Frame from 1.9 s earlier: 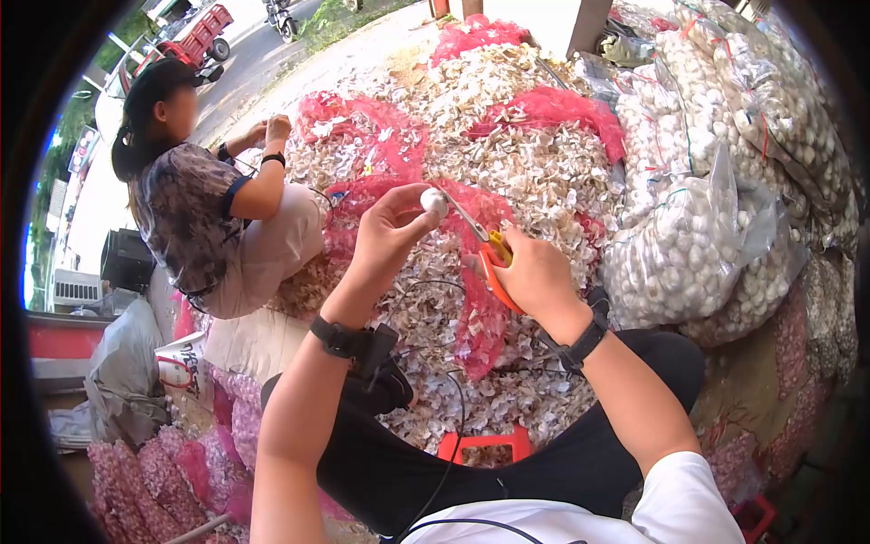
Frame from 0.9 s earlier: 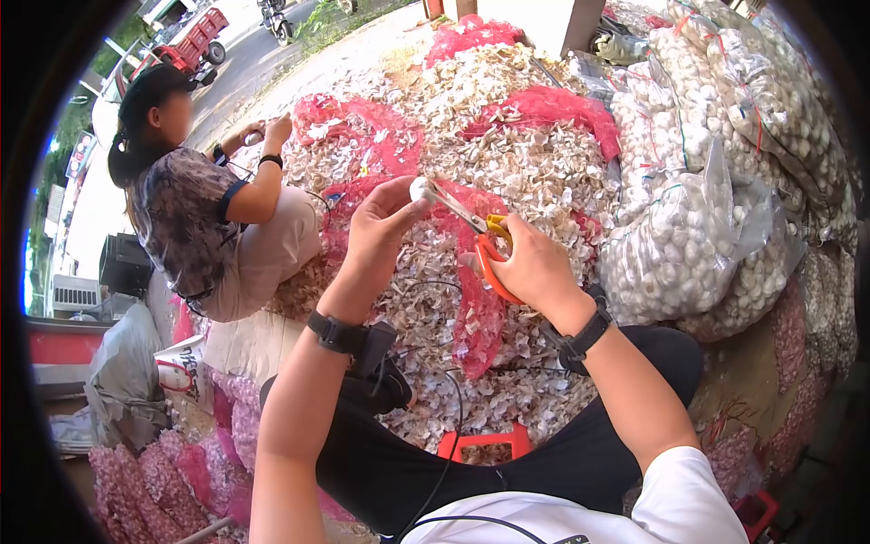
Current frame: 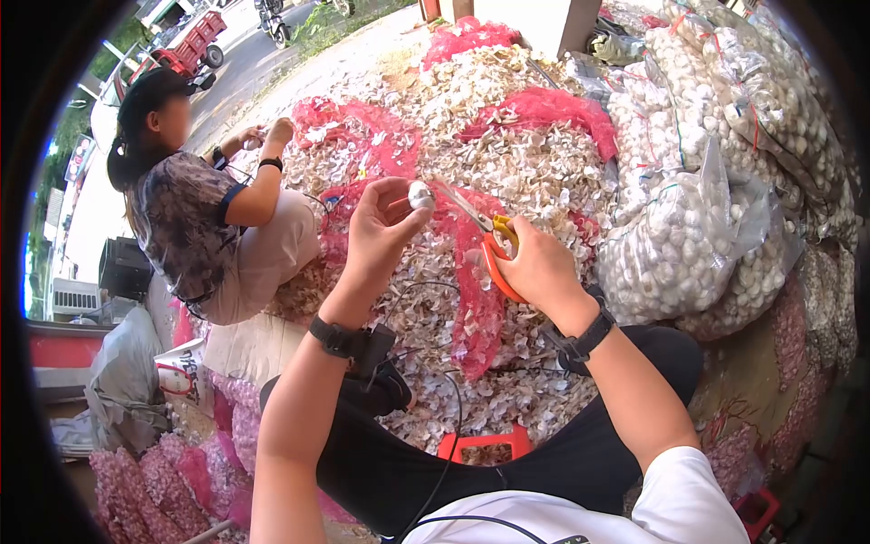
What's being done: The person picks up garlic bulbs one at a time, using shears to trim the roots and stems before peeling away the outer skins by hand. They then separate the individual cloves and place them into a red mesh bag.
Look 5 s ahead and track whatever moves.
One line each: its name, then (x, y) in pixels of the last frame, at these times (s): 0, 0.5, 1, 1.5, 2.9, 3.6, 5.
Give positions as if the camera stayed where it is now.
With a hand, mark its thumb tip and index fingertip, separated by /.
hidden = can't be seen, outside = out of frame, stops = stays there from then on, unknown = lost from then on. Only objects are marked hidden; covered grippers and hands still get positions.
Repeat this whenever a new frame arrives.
shears with orange and yellow handles: (491, 231) (489, 229) (486, 240) (486, 229) (561, 201) (597, 175) (516, 201)
small peeled white garlic bulb: (421, 196) (414, 193) (427, 200) (420, 194) (536, 217) hidden hidden
left hand: (426, 211)/(407, 182) (421, 208)/(401, 180) (430, 216)/(412, 183) (421, 207)/(407, 182) (481, 260)/(470, 206) (452, 252)/(446, 224) (429, 235)/(418, 223)
right hand: (485, 248)/(511, 240) (480, 247)/(512, 240) (477, 255)/(504, 244) (482, 245)/(504, 233) (540, 199)/(536, 216) (576, 195)/(581, 193) (527, 232)/(531, 198)

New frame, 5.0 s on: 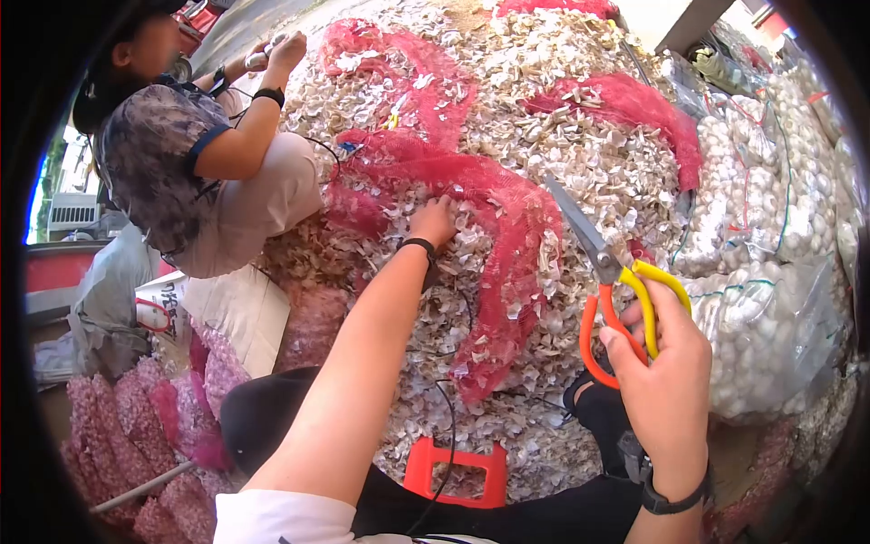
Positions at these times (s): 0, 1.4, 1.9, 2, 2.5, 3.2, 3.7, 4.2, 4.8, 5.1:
shears with orange and yellow handles: (614, 279) (562, 360) (561, 321) (567, 321) (602, 319) (629, 302) (617, 295) (566, 274) (584, 279) (596, 277)
large garlic bulb with papery skin: hidden hidden hidden hidden (557, 306) (582, 303) (572, 301) (525, 287) (541, 291) (548, 290)
round white garlic bulb: hidden (533, 336) (549, 339) (553, 340) (567, 343) (593, 348) (581, 345) (530, 332) (547, 335) (553, 336)
left hand: (459, 219)/(448, 200) (536, 374)/(542, 317) (530, 282)/(525, 266) (582, 325)/(538, 263) (472, 314)/(490, 303) (394, 278)/(412, 268) (400, 252)/(419, 245) (409, 254)/(418, 254) (403, 262)/(429, 246) (405, 275)/(437, 270)
right hand: (614, 337)/(637, 281) (560, 339)/(546, 327) (553, 310)/(523, 292) (575, 288)/(563, 282) (593, 304)/(563, 295) (619, 296)/(591, 292) (602, 292)/(583, 290) (542, 279)/(536, 284) (564, 280)/(555, 288) (574, 279)/(566, 287)

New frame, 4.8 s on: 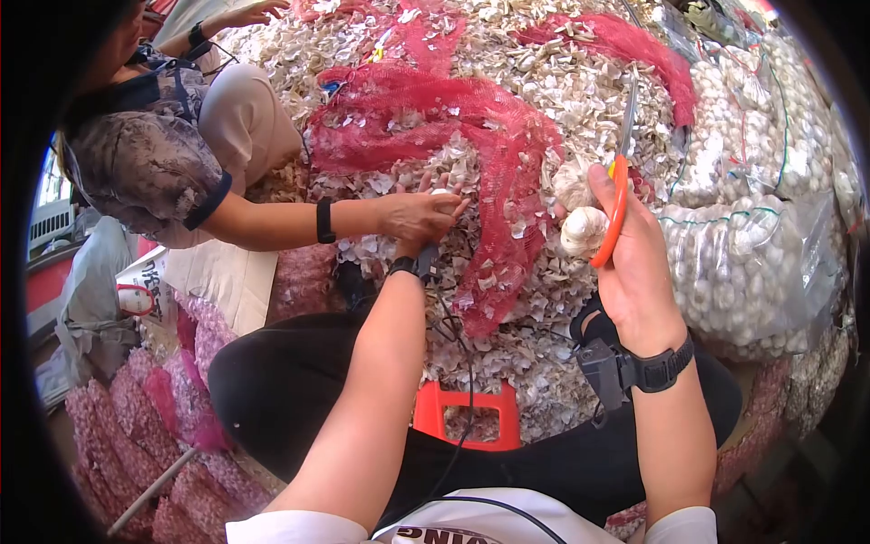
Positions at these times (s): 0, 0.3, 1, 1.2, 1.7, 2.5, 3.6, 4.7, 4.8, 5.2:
shears with orange and yellow handles: (620, 170) (633, 166) (702, 178) (768, 204) (842, 324) (805, 262) (639, 194) (575, 228) (574, 228) (576, 218)
large garlic bulb with papery skin: (575, 184) (585, 180) (653, 181) (739, 194) (838, 301) (779, 274) (549, 212) (460, 104) (477, 114) (485, 113)
round white garlic bulb: (585, 231) (592, 230) (654, 237) (718, 246) (815, 332) (741, 334) (478, 229) (397, 153) (414, 163) (417, 148)
handful of small peeled garlic bulbs: (440, 196) (442, 201) (445, 215) (496, 184) (835, 230) hidden hidden hidden hidden hidden
left hand: (398, 189)/(426, 170) (401, 203)/(436, 194) (429, 201)/(453, 190) (478, 161)/(507, 155) (851, 212)/(841, 228) (790, 252)/(762, 235) (553, 264)/(533, 157) (485, 166)/(449, 57) (499, 178)/(464, 69) (509, 165)/(459, 77)
right hand: (600, 169)/(587, 181) (614, 165)/(601, 178) (679, 172)/(656, 185) (761, 194)/(735, 197) (847, 320)/(838, 293) (802, 271)/(777, 273) (618, 215)/(581, 197) (541, 285)/(573, 233) (541, 281)/(573, 235) (555, 247)/(572, 246)

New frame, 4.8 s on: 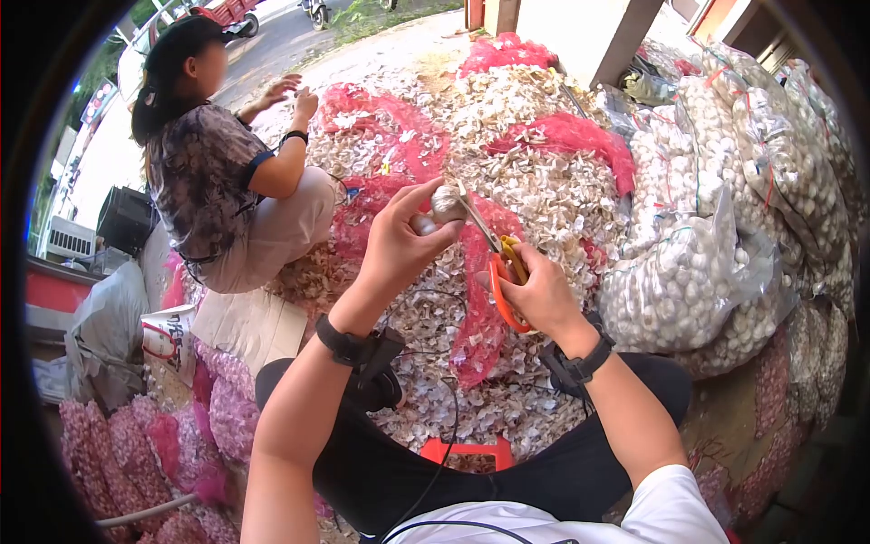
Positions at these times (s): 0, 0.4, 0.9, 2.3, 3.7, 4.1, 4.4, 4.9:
shears with orange and yellow handles: (500, 253) (504, 251) (553, 219) (539, 224) (537, 228) (542, 218) (540, 220) (542, 229)
large garlic bulb with papery skin: (447, 203) (451, 203) (495, 236) (484, 252) (490, 248) (480, 233) (493, 247) (497, 252)
round white garlic bulb: (423, 224) (424, 220) (458, 249) (453, 274) (459, 288) (443, 271) (461, 286) (456, 277)
left hand: (457, 228)/(441, 184) (462, 222)/(440, 188) (495, 255)/(491, 215) (466, 231)/(480, 240) (487, 244)/(495, 256) (455, 214)/(485, 234) (489, 243)/(498, 246) (475, 235)/(485, 240)
right hand: (484, 276)/(505, 261) (492, 264)/(509, 271) (519, 238)/(520, 234) (499, 261)/(513, 246) (498, 265)/(506, 247) (510, 251)/(521, 236) (508, 246)/(515, 240) (524, 241)/(513, 237)

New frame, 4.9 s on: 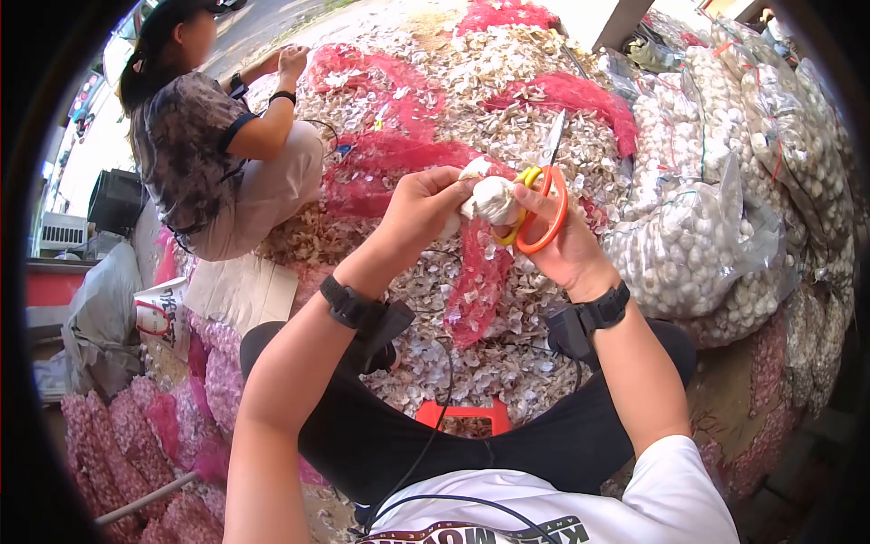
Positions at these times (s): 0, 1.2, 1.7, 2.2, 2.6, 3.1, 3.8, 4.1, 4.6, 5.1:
shears with orange and yellow handles: (544, 174) (548, 159) (547, 169) (563, 156) (557, 167) (540, 173) (536, 166) (518, 169) (510, 192) (505, 179)
large garlic bulb with papery skin: (495, 199) (500, 186) (496, 187) (503, 177) (498, 192) (493, 194) (477, 200) (452, 210) (468, 214) (445, 200)
round white garlic bulb: (450, 226) (445, 220) (455, 219) (458, 237) (460, 239) (456, 237) (443, 236) (421, 247) (434, 256) (416, 248)
left hand: (470, 181)/(482, 188) (469, 189)/(473, 190) (468, 173)/(483, 177) (485, 183)/(494, 187) (487, 190)/(502, 187) (486, 192)/(491, 187) (479, 194)/(485, 199) (451, 203)/(456, 205) (458, 230)/(468, 211) (448, 215)/(454, 181)
right hand: (524, 186)/(512, 183) (527, 164)/(524, 158) (531, 180)/(518, 170) (517, 182)/(529, 164) (524, 182)/(533, 169) (514, 198)/(521, 183) (511, 192)/(513, 180) (486, 194)/(492, 183) (487, 213)/(491, 197) (482, 196)/(488, 187)

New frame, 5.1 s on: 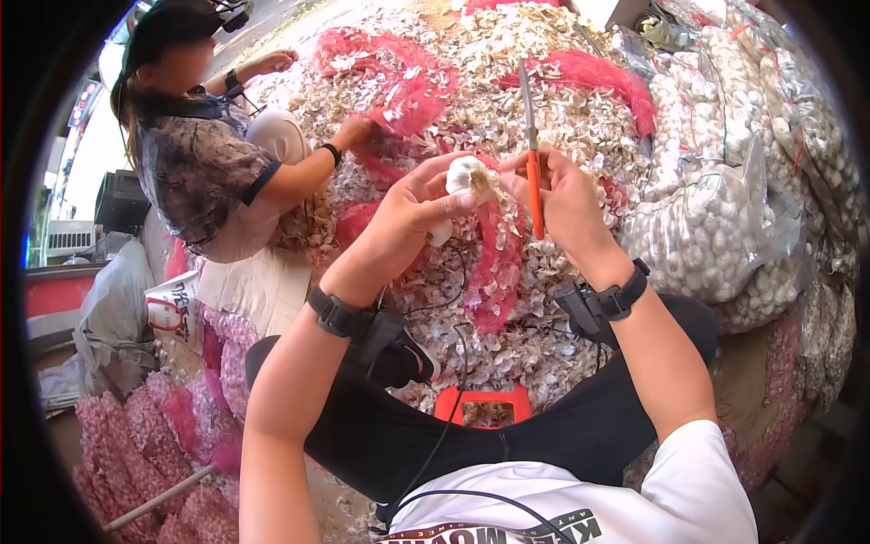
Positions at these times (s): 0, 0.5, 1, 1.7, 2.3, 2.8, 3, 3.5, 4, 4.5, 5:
shears with orange and yellow handles: (533, 156) (521, 207) (523, 205) (520, 206) (534, 196) (521, 205) (523, 201) (518, 208) (519, 200) (516, 210) (512, 217)
large garlic bulb with papery skin: (469, 180) (426, 150) (448, 157) (451, 162) (450, 156) (448, 161) (437, 156) (442, 157) (448, 160) (448, 163) (449, 169)
round white garlic bulb: (439, 231) (413, 203) (429, 209) (433, 216) (426, 214) (426, 213) (422, 208) (427, 208) (431, 212) (433, 213) (436, 216)
left hand: (474, 196)/(477, 160) (431, 155)/(430, 133) (452, 166)/(449, 145) (470, 184)/(452, 150) (453, 171)/(457, 138) (453, 174)/(449, 143) (444, 164)/(442, 149) (450, 165)/(441, 148) (457, 171)/(445, 149) (462, 174)/(445, 157) (468, 180)/(444, 159)
right hand: (509, 175)/(513, 165) (513, 223)/(531, 192) (510, 219)/(527, 215) (512, 222)/(532, 200) (527, 202)/(539, 189) (519, 221)/(532, 192) (519, 214)/(534, 189) (510, 222)/(527, 199) (510, 219)/(535, 194) (510, 222)/(531, 204) (506, 228)/(524, 218)

